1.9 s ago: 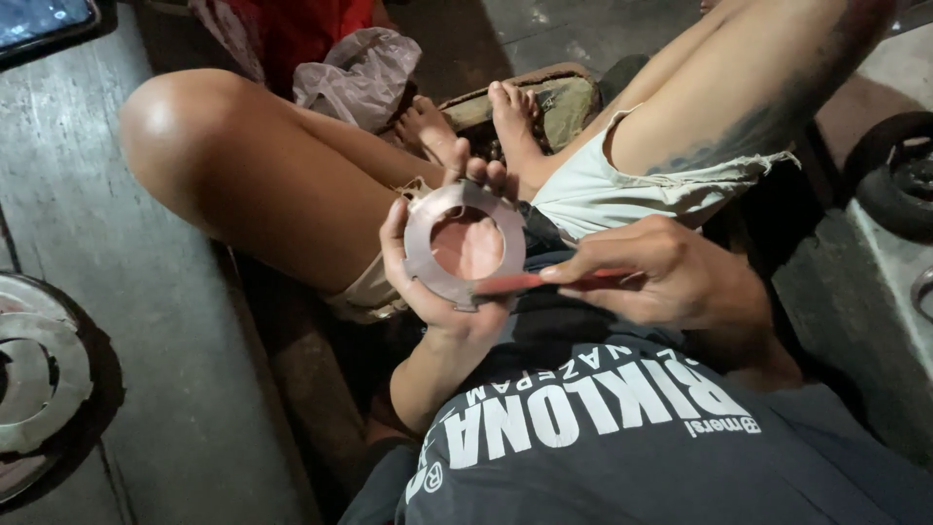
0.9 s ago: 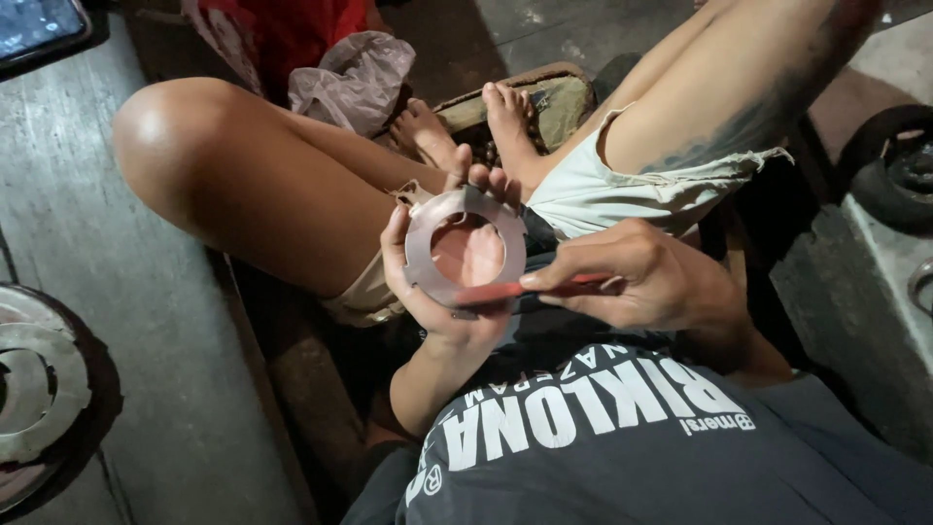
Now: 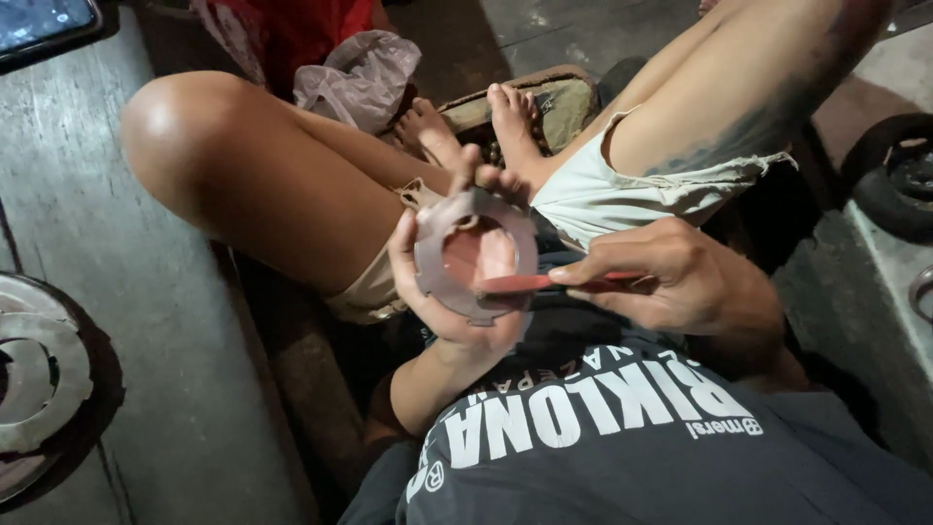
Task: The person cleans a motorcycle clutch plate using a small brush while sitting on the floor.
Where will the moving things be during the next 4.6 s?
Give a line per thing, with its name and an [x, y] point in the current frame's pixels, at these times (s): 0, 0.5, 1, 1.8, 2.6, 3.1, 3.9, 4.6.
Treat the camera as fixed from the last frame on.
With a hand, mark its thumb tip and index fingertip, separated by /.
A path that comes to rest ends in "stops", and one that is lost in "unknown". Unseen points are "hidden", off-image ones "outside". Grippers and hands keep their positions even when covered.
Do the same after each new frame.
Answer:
small red-handled brush: [561, 280] [563, 280] [578, 274] [598, 255] [594, 239] [594, 242] [593, 276] [591, 265]
right hand: [600, 308]/[565, 286] [596, 306]/[562, 289] [610, 300]/[580, 285] [618, 277]/[596, 266] [613, 263]/[591, 248] [613, 265]/[594, 248] [622, 299]/[589, 279] [613, 293]/[587, 271]

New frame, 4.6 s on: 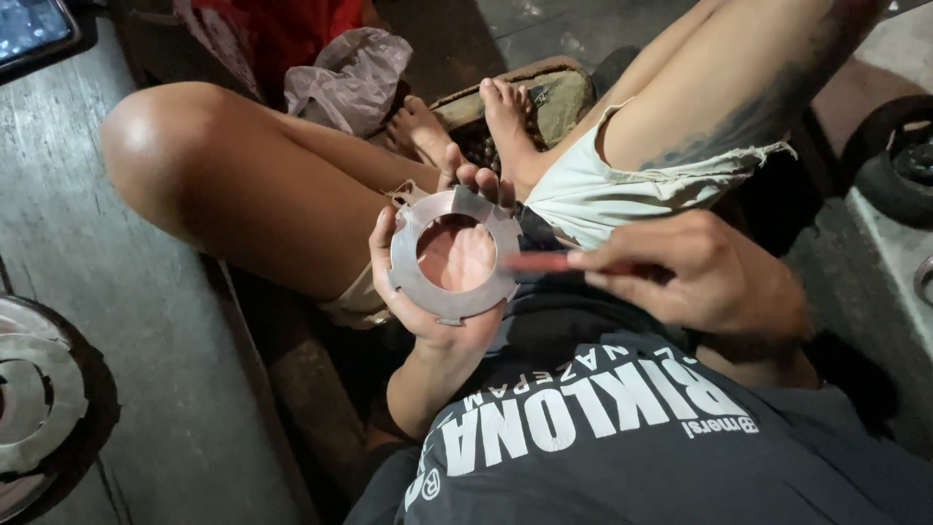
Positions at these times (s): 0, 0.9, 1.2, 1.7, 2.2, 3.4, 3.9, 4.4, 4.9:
silver tabbed clutch plate: [455, 254] [450, 252] [451, 255] [482, 258] [465, 251] [451, 253] [460, 255] stops
small red-handled brush: [583, 262] [579, 243] [582, 259] [594, 281] [593, 253] [587, 228] [595, 234] stops
left hand: [393, 213]/[447, 163] [385, 212]/[445, 171] [384, 212]/[453, 172] [420, 204]/[497, 162] [398, 198]/[474, 161] [383, 205]/[448, 144] [391, 206]/[456, 149] stops
right hand: [606, 291]/[579, 269] [601, 263]/[585, 245] [608, 289]/[576, 267] [626, 305]/[596, 285] [619, 280]/[596, 265] [607, 256]/[594, 241] [622, 257]/[609, 238] [623, 271]/[602, 246] [622, 261]/[601, 241]

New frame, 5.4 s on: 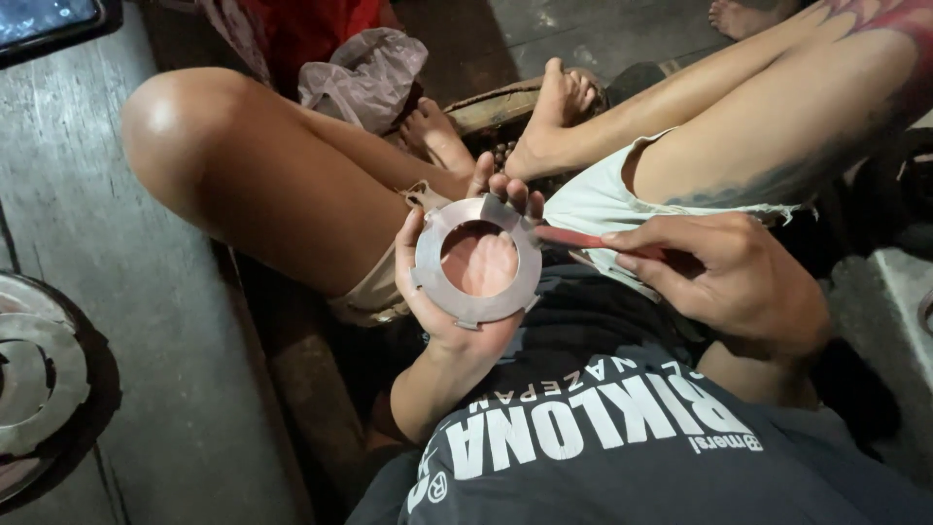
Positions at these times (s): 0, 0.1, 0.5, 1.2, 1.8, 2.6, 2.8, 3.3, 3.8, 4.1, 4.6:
silver tabbed clutch plate: [478, 260] [479, 259] [477, 259] [481, 257] [474, 260] [481, 251] [495, 259] [498, 259] [517, 260] stops
small red-handled brush: [614, 245] [607, 278] [614, 251] [613, 286] [615, 250] [577, 237] [566, 215] [565, 211] [555, 243] [555, 243] [548, 270]
left hand: [417, 211]/[486, 157] [417, 209]/[487, 158] [416, 207]/[482, 157] [419, 202]/[492, 154] [413, 206]/[487, 155] [418, 197]/[509, 135] [436, 199]/[530, 137] [446, 193]/[540, 132] [480, 182]/[574, 144] [479, 186]/[564, 152] [488, 185]/[565, 152]
right hand: [634, 268]/[626, 254] [632, 307]/[609, 289] [639, 279]/[623, 256] [639, 313]/[611, 293] [637, 275]/[628, 253] [599, 260]/[589, 241] [583, 237]/[573, 215] [579, 233]/[574, 217] [577, 269]/[558, 250] [571, 265]/[555, 247] [573, 299]/[551, 275]

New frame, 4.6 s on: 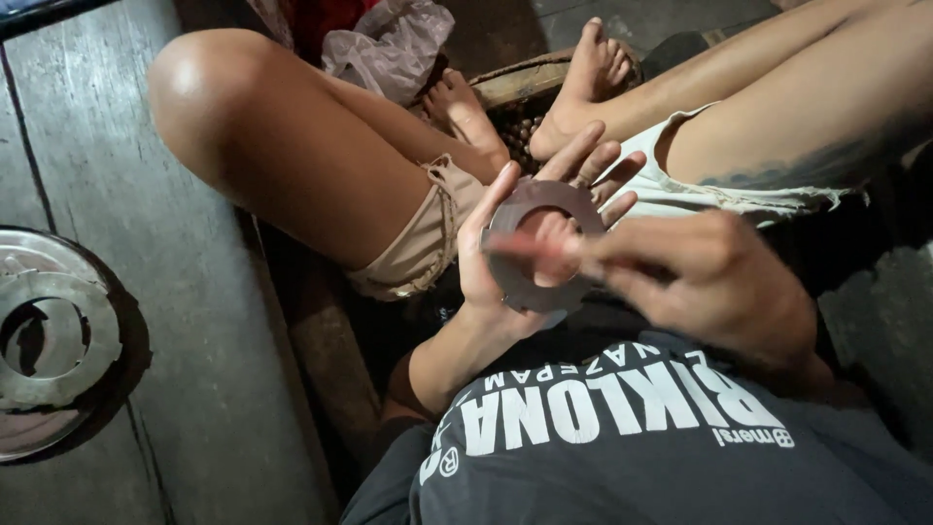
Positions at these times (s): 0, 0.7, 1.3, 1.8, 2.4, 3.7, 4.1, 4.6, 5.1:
silver tabbed clutch plate: [545, 245] [538, 247] [530, 241] [528, 241] [525, 243] [500, 230] [511, 235] [503, 236] [476, 232]
small red-handled brush: [576, 252] [561, 274] [567, 262] [556, 272] [564, 256] [641, 226] [599, 205] [597, 217] [602, 280]
left hand: [516, 163]/[599, 129] [507, 169]/[575, 124] [491, 165]/[562, 111] [489, 166]/[563, 112] [485, 167]/[553, 115] [450, 166]/[490, 118] [461, 172]/[523, 112] [451, 176]/[507, 112] [418, 184]/[457, 113]
right hand: [600, 284]/[579, 258] [586, 302]/[558, 277] [593, 284]/[569, 272] [580, 296]/[559, 275] [585, 278]/[562, 266] [662, 247]/[645, 236] [607, 231]/[600, 213] [613, 239]/[605, 223] [629, 307]/[598, 282]

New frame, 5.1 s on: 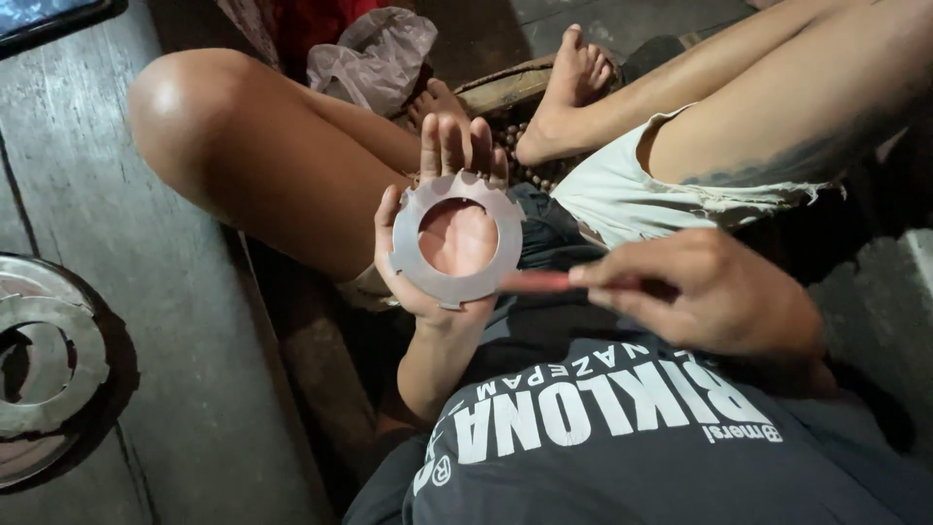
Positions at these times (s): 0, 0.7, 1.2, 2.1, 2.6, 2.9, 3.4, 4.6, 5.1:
silver tabbed clutch plate: [458, 238] [456, 239] [469, 237] [498, 232] [502, 235] [474, 245] [367, 289] [311, 392] [382, 364]
small red-handled brush: [586, 281] [596, 231] [575, 218] [541, 215] [535, 230] [508, 234] [400, 286] [357, 388] [399, 373]
left hand: [398, 192]/[433, 119] [394, 195]/[426, 128] [407, 190]/[447, 124] [448, 173]/[519, 111] [456, 172]/[530, 117] [422, 183]/[476, 123] [284, 249]/[293, 158] [252, 392]/[205, 330] [326, 361]/[304, 299]
right hand: [613, 308]/[582, 284] [604, 255]/[590, 233] [589, 243]/[574, 221] [559, 237]/[543, 213] [548, 257]/[530, 236] [534, 264]/[508, 244] [456, 321]/[401, 298] [392, 372]/[400, 368] [451, 371]/[409, 376]

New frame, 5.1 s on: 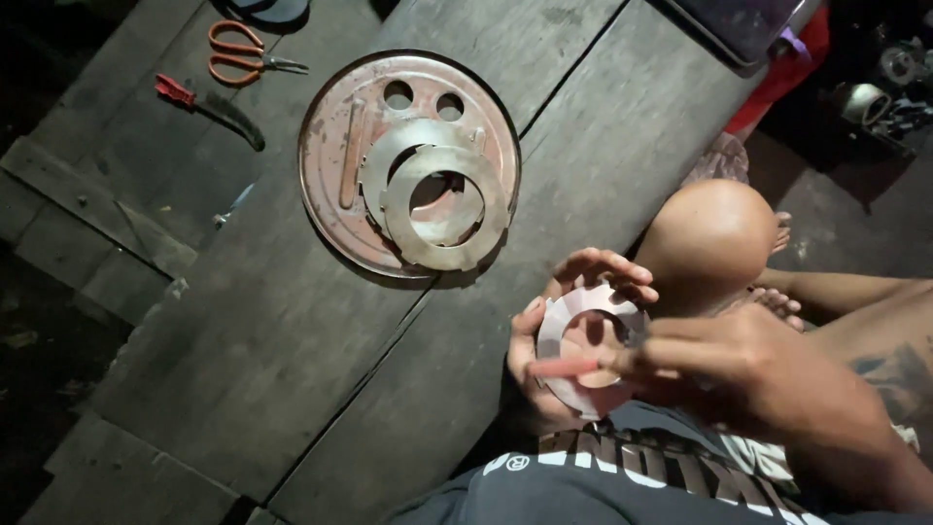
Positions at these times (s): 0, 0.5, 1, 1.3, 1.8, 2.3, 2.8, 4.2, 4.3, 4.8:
silver tabbed clutch plate: [593, 347] [606, 350] [651, 355] [658, 375] [633, 414] [648, 406] [701, 413] [742, 399] [772, 411] [758, 404]
small red-handled brush: [611, 365] [632, 357] [678, 363] [705, 373] [669, 451] [720, 486] [773, 430] [806, 415] [843, 429] [874, 441]
left hand: [545, 305]/[596, 257] [565, 298]/[621, 255] [625, 290]/[698, 259] [654, 305]/[720, 295] [633, 341]/[705, 342] [636, 332]/[702, 331] [709, 346]/[766, 346] [785, 367]/[833, 358] [769, 338]/[789, 378] [743, 363]/[756, 383]
right hand: [656, 400]/[623, 374] [673, 390]/[636, 375] [727, 431]/[695, 396] [722, 425]/[705, 372] [686, 490]/[679, 457] [732, 524]/[718, 495] [774, 453]/[780, 434] [791, 432]/[785, 427] [821, 451]/[818, 432] [862, 464]/[890, 431]

